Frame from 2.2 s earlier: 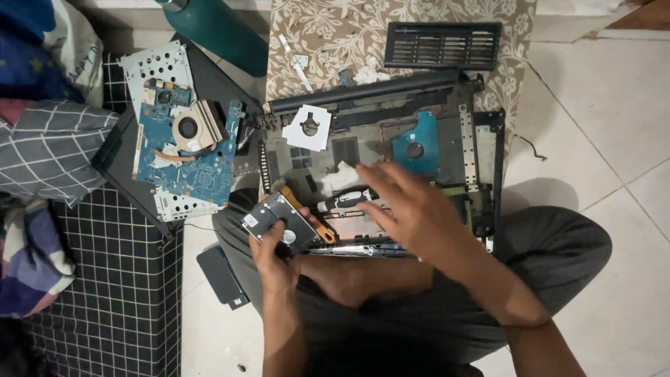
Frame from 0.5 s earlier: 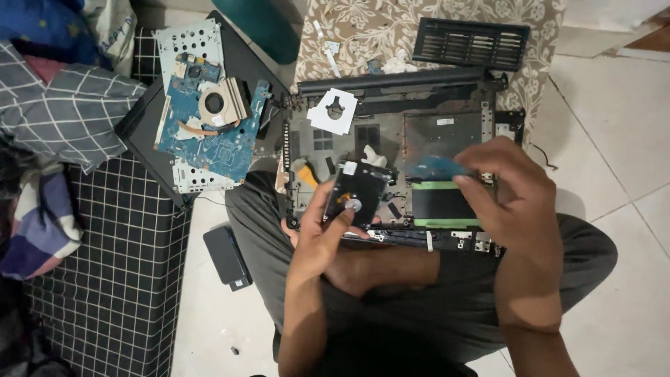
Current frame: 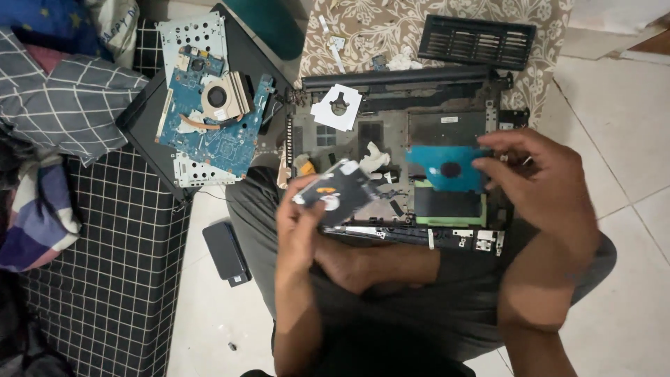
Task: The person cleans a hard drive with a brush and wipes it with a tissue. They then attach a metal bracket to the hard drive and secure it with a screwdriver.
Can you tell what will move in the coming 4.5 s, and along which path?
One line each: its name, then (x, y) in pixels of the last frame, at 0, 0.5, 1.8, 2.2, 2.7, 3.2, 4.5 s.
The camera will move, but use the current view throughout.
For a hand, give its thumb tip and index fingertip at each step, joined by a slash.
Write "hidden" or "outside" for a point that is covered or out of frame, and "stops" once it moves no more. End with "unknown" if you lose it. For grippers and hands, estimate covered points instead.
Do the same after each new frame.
black laptop hard drive: (338, 196) (284, 201) (332, 250) (344, 263) (343, 248) (353, 250) (387, 254)
small teal circuit board: (448, 168) (414, 189) stops
white cut-out sheet: (337, 107) (337, 107) (403, 252) (407, 250) (387, 265) (359, 242) (394, 237)
left hand: (323, 203)/(321, 182) (265, 203)/(269, 184) (309, 252)/(319, 209) (320, 274)/(331, 218) (325, 274)/(330, 217) (307, 272)/(316, 212) (338, 277)/(339, 215)
right hand: (475, 164)/(479, 142) (429, 146)/(442, 132) (431, 252)/(442, 245) (424, 249)/(446, 236) (421, 256)/(424, 249) (388, 239)/(389, 236) (422, 240)/(423, 232)

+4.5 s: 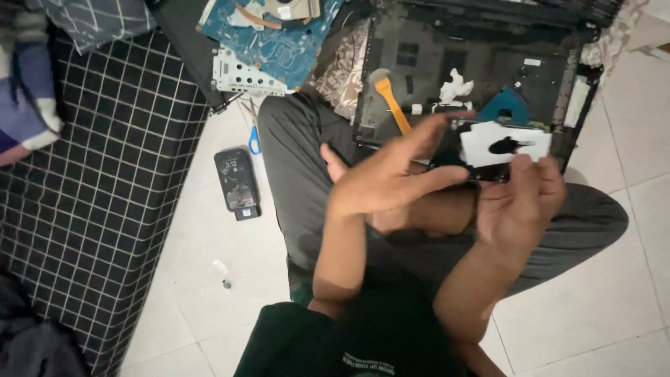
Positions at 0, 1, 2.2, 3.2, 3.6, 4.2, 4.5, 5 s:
black laptop hard drive: (492, 162) (464, 152) (442, 135) (466, 142) (467, 155) (460, 145) (459, 146) (457, 164)
white cut-out sheet: (504, 145) (542, 150) (484, 144) (458, 159) (462, 154) (465, 147) (457, 149) (466, 169)
left hand: (455, 171)/(458, 111) (439, 162)/(455, 114) (471, 159)/(443, 102) (427, 131)/(462, 111) (434, 133)/(464, 119) (428, 129)/(454, 109) (429, 132)/(451, 111) (437, 133)/(460, 125)
right hand: (520, 157)/(517, 152) (553, 171)/(564, 166) (490, 162)/(506, 153) (491, 163)/(505, 159) (494, 157)/(505, 148) (489, 174)/(494, 166) (477, 170)/(479, 160) (505, 161)/(499, 151)

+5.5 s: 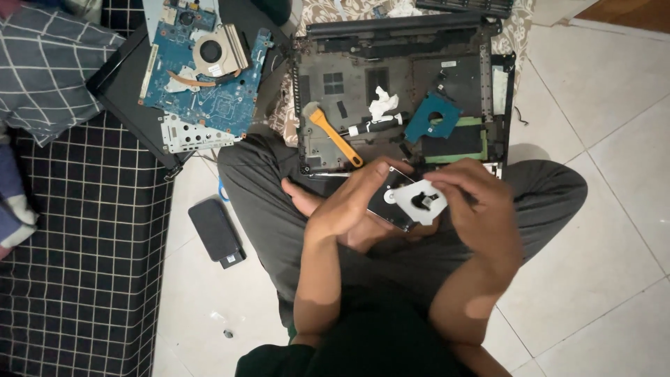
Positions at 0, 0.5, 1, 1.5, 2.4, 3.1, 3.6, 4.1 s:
black laptop hard drive: (400, 200) (408, 206) (401, 191) (388, 160) (392, 161) (394, 162) (389, 161) (296, 150)
white cut-out sheet: (418, 201) (406, 202) (396, 190) (381, 163) (383, 163) (384, 164) (380, 163) (288, 155)
left hand: (383, 164)/(410, 166) (397, 169)/(418, 176) (386, 170)/(405, 158) (364, 163)/(376, 128) (371, 164)/(380, 130) (379, 160)/(388, 132) (369, 157)/(382, 133) (246, 147)/(275, 105)
right hand: (438, 176)/(426, 176) (418, 175)/(407, 170) (431, 164)/(434, 147) (412, 169)/(424, 142) (410, 167)/(422, 143) (412, 166)/(422, 147) (418, 163)/(424, 146) (474, 131)/(481, 123)

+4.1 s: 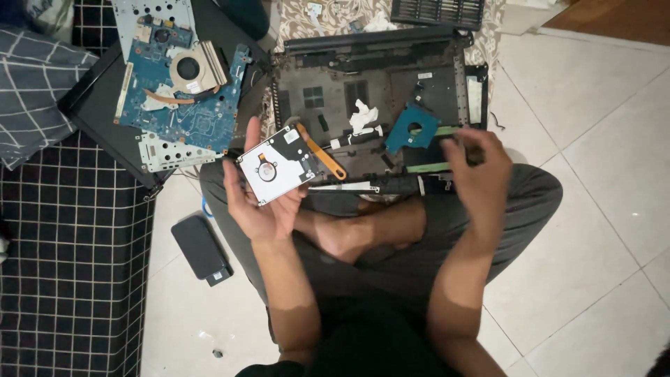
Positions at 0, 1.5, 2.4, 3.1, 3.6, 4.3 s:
black laptop hard drive: (276, 165) (327, 177) (333, 179) (336, 165) (332, 172) (309, 183)
small teal circuit board: (412, 128) (387, 169) (372, 222) (399, 162) (386, 169) (321, 191)
white cut-out sheet: (268, 171) (320, 181) (324, 182) (331, 173) (334, 183) (299, 179)
left hand: (225, 165)/(253, 121) (276, 166)/(325, 127) (283, 165)/(332, 130) (288, 172)/(324, 129) (262, 190)/(304, 139) (268, 192)/(283, 150)
right hand: (451, 139)/(458, 131) (418, 174)/(429, 159) (416, 235)/(418, 227) (422, 183)/(454, 151) (419, 179)/(429, 167) (361, 196)/(366, 190)

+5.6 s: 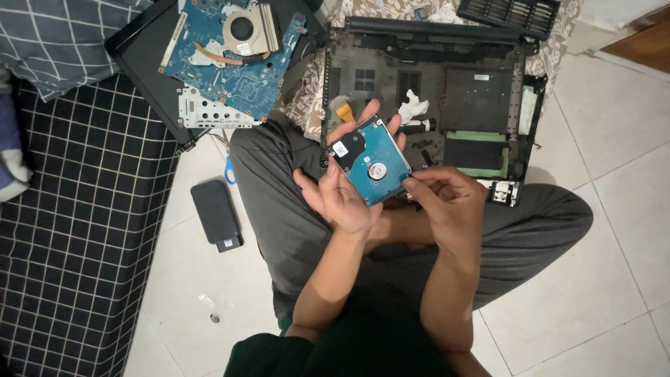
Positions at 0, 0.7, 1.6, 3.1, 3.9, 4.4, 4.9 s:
black laptop hard drive: (371, 160) (372, 160) (372, 161) (305, 144) (329, 135) (340, 134) (342, 132)
small teal circuit board: (376, 168) (378, 168) (377, 168) (310, 150) (333, 140) (345, 140) (346, 137)
black and white screwdriver: (416, 126) (416, 126) (416, 126) (412, 131) (587, 82) (544, 78) (539, 76)
left hand: (335, 163)/(355, 129) (364, 162)/(355, 125) (384, 164)/(354, 127) (305, 150)/(279, 104) (328, 134)/(313, 102) (339, 143)/(322, 95) (341, 142)/(323, 93)
right hand: (406, 180)/(413, 176) (410, 180)/(424, 170) (410, 180)/(424, 169) (431, 136)/(429, 125) (619, 82)/(619, 69) (573, 76)/(568, 68) (561, 76)/(560, 68)

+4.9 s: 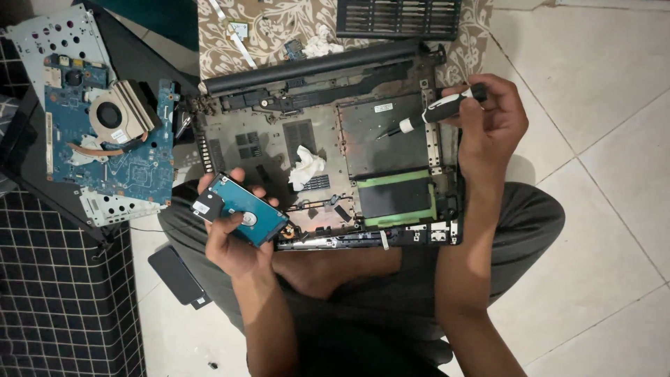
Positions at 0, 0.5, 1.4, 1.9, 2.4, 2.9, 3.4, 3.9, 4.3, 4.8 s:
black laptop hard drive: (240, 210) (244, 216) (291, 252) (291, 256) stops
small teal circuit board: (247, 215) (252, 220) (299, 258) (300, 262) (299, 266) stops
black and white screwdriver: (438, 111) (443, 115) (395, 215) (383, 210) (374, 208) (371, 209) (375, 208) (375, 208) (374, 209) (373, 213)
left hand: (242, 223)/(206, 176) (242, 221)/(221, 181) (300, 243)/(294, 211) (300, 246)/(297, 213) (297, 245)/(298, 215) (296, 244)/(301, 218) stops
right hand: (471, 97)/(476, 79) (478, 99)/(479, 82) (451, 210)/(461, 177) (434, 197)/(444, 174) (425, 196)/(434, 166) (423, 197)/(430, 166) (426, 197)/(434, 165) (427, 199)/(435, 167) (425, 200)/(434, 167) (424, 204)/(433, 171)

